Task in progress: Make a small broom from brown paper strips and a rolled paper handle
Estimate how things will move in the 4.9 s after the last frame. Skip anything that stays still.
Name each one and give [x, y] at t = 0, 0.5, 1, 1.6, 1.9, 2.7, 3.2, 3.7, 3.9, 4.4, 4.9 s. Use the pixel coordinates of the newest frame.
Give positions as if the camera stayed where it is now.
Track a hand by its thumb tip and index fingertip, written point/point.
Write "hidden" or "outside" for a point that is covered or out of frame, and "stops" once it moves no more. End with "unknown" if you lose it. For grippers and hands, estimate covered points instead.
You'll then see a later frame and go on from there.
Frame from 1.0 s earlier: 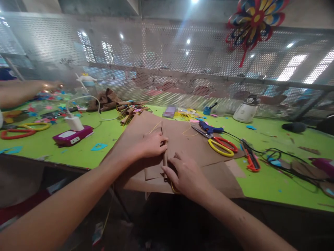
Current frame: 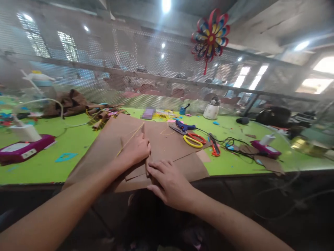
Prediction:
right hand: [150, 188]/[146, 171] [147, 178]/[150, 171] [149, 181]/[147, 170] [149, 177]/[148, 169] [150, 177]/[148, 169] [150, 179]/[145, 169] [149, 179]/[144, 167] [149, 180]/[143, 167] [149, 179]/[143, 167] [151, 180]/[146, 168] [196, 125]/[196, 129]

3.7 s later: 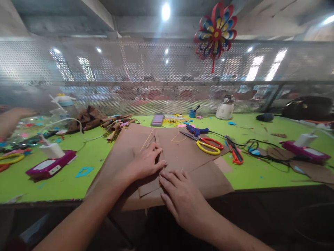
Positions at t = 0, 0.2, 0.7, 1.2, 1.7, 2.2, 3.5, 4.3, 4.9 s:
blue hot glue gun: [196, 130] [196, 130] [196, 130] [196, 130] [194, 128] [215, 115] [181, 139] [178, 141] [177, 141]
right hand: [164, 196]/[157, 181] [164, 196]/[157, 181] [166, 197]/[160, 182] [209, 128]/[210, 133] [199, 130]/[198, 127] [210, 118]/[204, 120] [180, 137]/[182, 148] [176, 140]/[179, 150] [176, 140]/[179, 148]

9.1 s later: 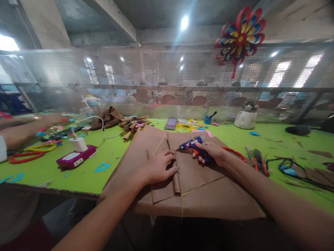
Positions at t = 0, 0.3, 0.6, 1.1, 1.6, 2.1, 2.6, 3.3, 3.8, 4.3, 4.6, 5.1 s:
right hand: [194, 144]/[195, 154] [194, 144]/[195, 152] [197, 147]/[199, 159] [194, 145]/[194, 154] [197, 149]/[198, 160] [195, 145]/[194, 151] [197, 148]/[196, 154] [196, 146]/[195, 151] [196, 146]/[195, 152] [197, 146]/[197, 153] [196, 147]/[197, 155] [198, 149]/[201, 160]

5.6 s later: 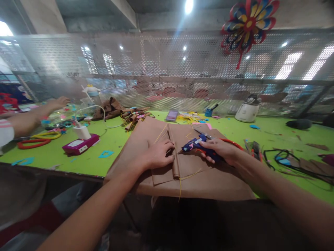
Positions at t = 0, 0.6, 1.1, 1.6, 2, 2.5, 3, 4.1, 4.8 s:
blue hot glue gun: [197, 144] [195, 140] [197, 145] [196, 143] [196, 142] [196, 143] [199, 148] [201, 150] [202, 153]
right hand: [199, 143]/[202, 154] [195, 138]/[199, 147] [199, 144]/[204, 155] [197, 143]/[203, 153] [197, 142]/[201, 151] [196, 141]/[201, 152] [200, 147]/[204, 159] [203, 150]/[208, 161] [204, 156]/[210, 165]

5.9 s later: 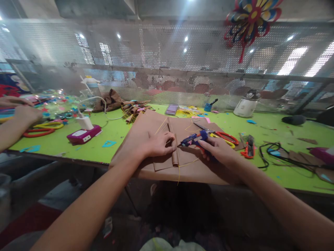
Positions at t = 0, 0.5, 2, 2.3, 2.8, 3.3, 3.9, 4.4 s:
blue hot glue gun: [197, 140] [200, 144] [199, 142] [203, 151] [204, 149] [202, 149] [202, 149] [204, 152]
right hand: [198, 142]/[202, 151] [201, 143]/[206, 156] [198, 141]/[202, 151] [205, 150]/[210, 163] [206, 150]/[209, 159] [204, 152]/[205, 159] [204, 151]/[208, 161] [207, 154]/[213, 164]

